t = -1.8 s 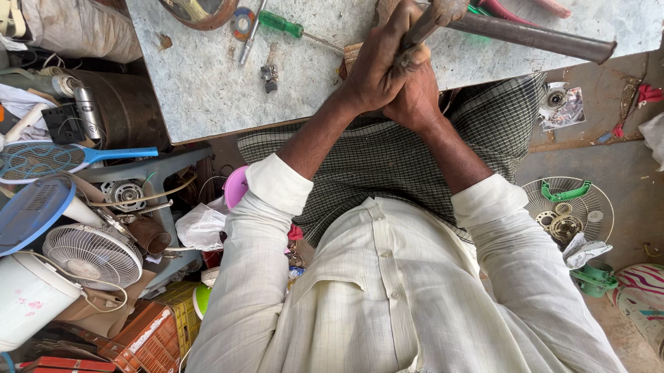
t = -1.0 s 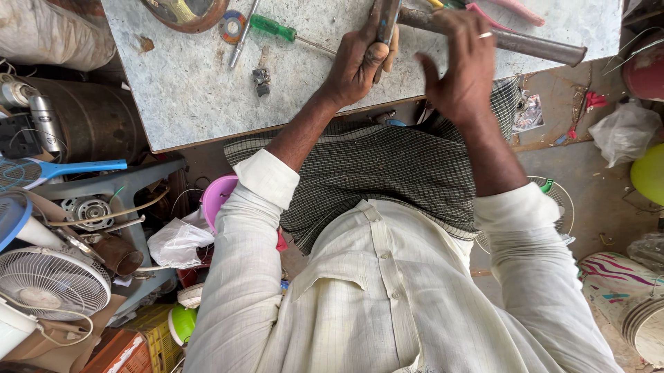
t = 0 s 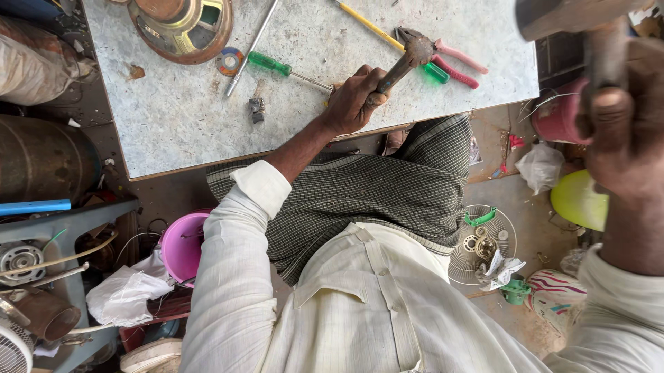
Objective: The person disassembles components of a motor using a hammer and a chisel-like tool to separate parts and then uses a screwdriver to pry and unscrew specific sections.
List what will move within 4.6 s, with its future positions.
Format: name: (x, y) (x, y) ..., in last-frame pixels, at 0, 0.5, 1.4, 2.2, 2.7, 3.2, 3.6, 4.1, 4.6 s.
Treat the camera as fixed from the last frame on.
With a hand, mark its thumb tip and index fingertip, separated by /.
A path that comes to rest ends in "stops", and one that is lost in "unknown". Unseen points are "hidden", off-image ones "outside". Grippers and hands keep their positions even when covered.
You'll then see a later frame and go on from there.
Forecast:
metal-handled sledge hammer: (606, 64) (525, 61) hidden (605, 112) (526, 136) (519, 141) (511, 153) (508, 155) (543, 116)
rusty steel chisel with blue marks: (396, 74) (405, 74) (410, 78) (394, 38) (358, 36) (372, 27) (391, 22) (388, 22) (382, 25)
left hand: (388, 97)/(384, 88) (392, 96)/(394, 92) (390, 104)/(400, 89) (389, 50)/(404, 52) (356, 39)/(370, 26) (367, 15)/(385, 23) (388, 26)/(401, 34) (388, 31)/(400, 33) (379, 38)/(395, 31)
right hand: (570, 98)/(560, 101) (536, 119)/(553, 99) (533, 130)/(549, 95) (602, 152)/(627, 108) (523, 158)/(538, 128) (514, 161)/(526, 131) (506, 169)/(518, 140) (503, 169)/(514, 141) (533, 135)/(553, 93)

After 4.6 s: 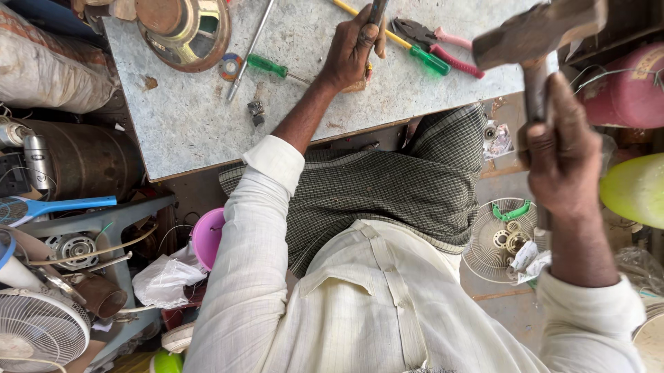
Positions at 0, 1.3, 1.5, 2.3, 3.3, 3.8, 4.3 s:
metal-handled sledge hammer: (536, 102) (525, 54) (532, 49) (491, 107) outside (643, 20) (590, 66)
rusty steel chisel with blue marks: (375, 19) (403, 25) (377, 12) (373, 16) (401, 38) (414, 50) (402, 30)
left hand: (371, 32)/(390, 24) (386, 46)/(393, 44) (378, 25)/(396, 11) (371, 29)/(378, 41) (397, 66)/(394, 25) (406, 74)/(404, 32) (394, 57)/(403, 26)
right hand: (533, 122)/(553, 77) outside/(501, 41) (536, 50)/(545, 14) (492, 117)/(502, 89) (573, 90)/(614, 26) (532, 82)/(535, 31) (563, 103)/(603, 39)

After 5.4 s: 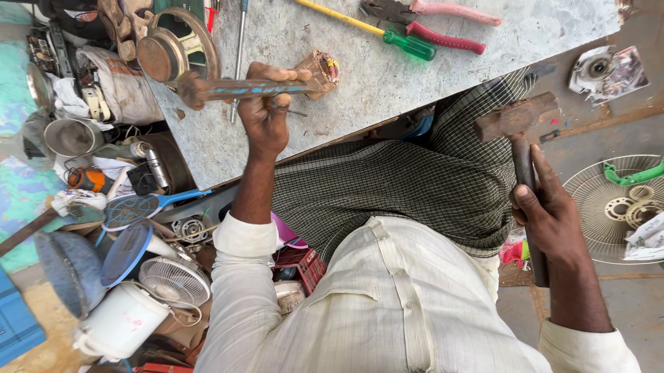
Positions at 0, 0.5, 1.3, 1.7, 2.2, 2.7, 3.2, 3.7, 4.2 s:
metal-handled sledge hammer: (524, 170) (502, 182) (511, 191) (631, 297) (468, 210) (513, 159) (479, 153) (414, 111) (425, 88)
rusty steel chisel with blue marks: (252, 89) (293, 79) (355, 104) (353, 117) (366, 100) (347, 82) (226, 77) (177, 148) (194, 197)
left hand: (288, 102)/(290, 77) (323, 89)/(323, 71) (351, 117)/(355, 91) (356, 125)/(353, 105) (365, 111)/(348, 85) (353, 101)/(319, 84) (226, 105)/(244, 83) (195, 174)/(215, 162) (203, 223)/(226, 209)
right hand: (518, 189)/(534, 151) (494, 198)/(503, 166) (503, 217)/(532, 180) (588, 343)/(621, 312) (423, 266)/(428, 231) (474, 207)/(505, 154) (460, 186)/(487, 136) (411, 131)/(419, 119) (396, 85)/(386, 75)

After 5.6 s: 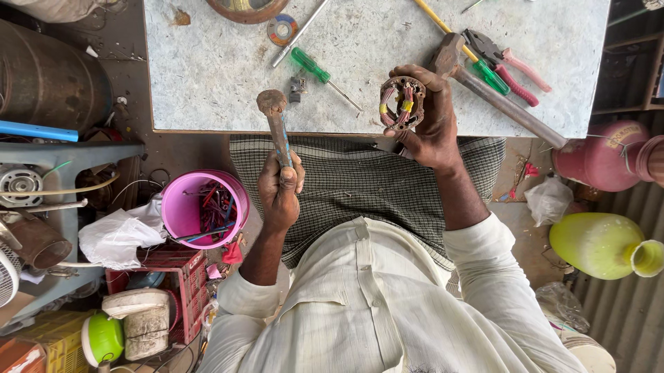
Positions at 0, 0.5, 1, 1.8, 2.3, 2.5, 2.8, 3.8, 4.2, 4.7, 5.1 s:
rusty steel chisel with blue marks: (280, 143) (291, 147) (277, 149) (285, 147) (280, 126) (287, 111) (339, 93) (349, 109) (349, 104) (348, 101) (361, 83)
rusty motor stator with copper windings: (402, 103) (404, 122) (402, 115) (404, 98) (389, 99) (386, 95) (389, 91) (397, 90) (400, 93) (406, 95) (405, 98)
left hand: (287, 170)/(299, 164) (296, 176)/(307, 168) (289, 181)/(304, 167) (293, 180)/(309, 168) (297, 158)/(310, 143) (326, 132)/(324, 116) (373, 104)/(366, 87) (381, 115)/(374, 99) (385, 112)/(375, 100) (365, 88)/(368, 105) (377, 70)/(373, 92)
right hand: (384, 134)/(412, 75) (384, 149)/(413, 94) (398, 133)/(398, 89) (415, 118)/(399, 79) (395, 96)/(401, 79) (400, 106)/(401, 86) (398, 109)/(398, 87) (402, 111)/(398, 87) (404, 105)/(397, 87) (400, 101)/(397, 84) (399, 98)/(398, 82)

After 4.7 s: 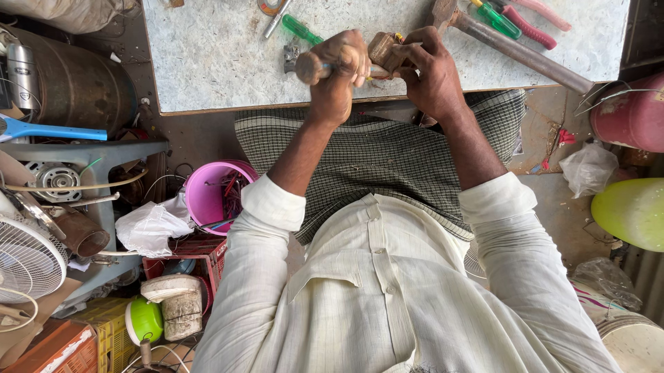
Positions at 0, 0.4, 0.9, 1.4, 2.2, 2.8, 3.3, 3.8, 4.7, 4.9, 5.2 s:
metal-handled sledge hammer: (500, 44) (500, 44) (500, 44) (502, 44) outside outside outside (482, 88) (459, 88) stops
rusty steel chisel with blue marks: (334, 69) (348, 49) (347, 36) (384, 5) (418, 3) (419, 8) (411, 10) outside (385, 11) (386, 11) (388, 7)
left hand: (348, 52)/(357, 72) (361, 32)/(364, 59) (371, 26)/(369, 49) outside/(404, 18) (445, 7)/(427, 14) (441, 15)/(429, 20) (431, 18)/(399, 28) outside/(377, 12) outside/(380, 8) outside/(376, 3) unknown
right hand: (399, 67)/(393, 49) (399, 64)/(395, 47) (437, 52)/(442, 22) (481, 50)/(498, 31) (497, 29)/(520, 3) (499, 17)/outside (539, 11)/outside (488, 94)/(487, 80) (465, 92)/(459, 83) stops

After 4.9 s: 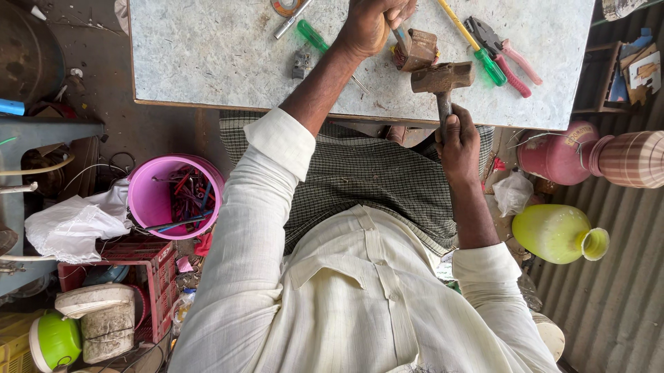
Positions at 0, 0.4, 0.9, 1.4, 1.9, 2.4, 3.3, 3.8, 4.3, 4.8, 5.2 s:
metal-handled sledge hammer: (445, 110) (446, 110) (450, 109) (451, 107) (578, 36) (587, 14) (559, 65) (529, 87) (517, 96) (508, 99) (507, 92)
rusty steel chisel with blue marks: (396, 27) (397, 24) (399, 21) (400, 17) (422, 5) (426, 4) (400, 5) (387, 5) (374, 14) (381, 20) (388, 3)
right hand: (452, 114)/(444, 105) (453, 115)/(445, 105) (457, 111)/(450, 104) (458, 108)/(450, 102) (582, 65)/(590, 21) (585, 44)/(585, 32) (565, 71)/(573, 34) (536, 95)/(543, 65) (524, 106)/(530, 76) (516, 109)/(522, 78) (515, 104)/(522, 73)

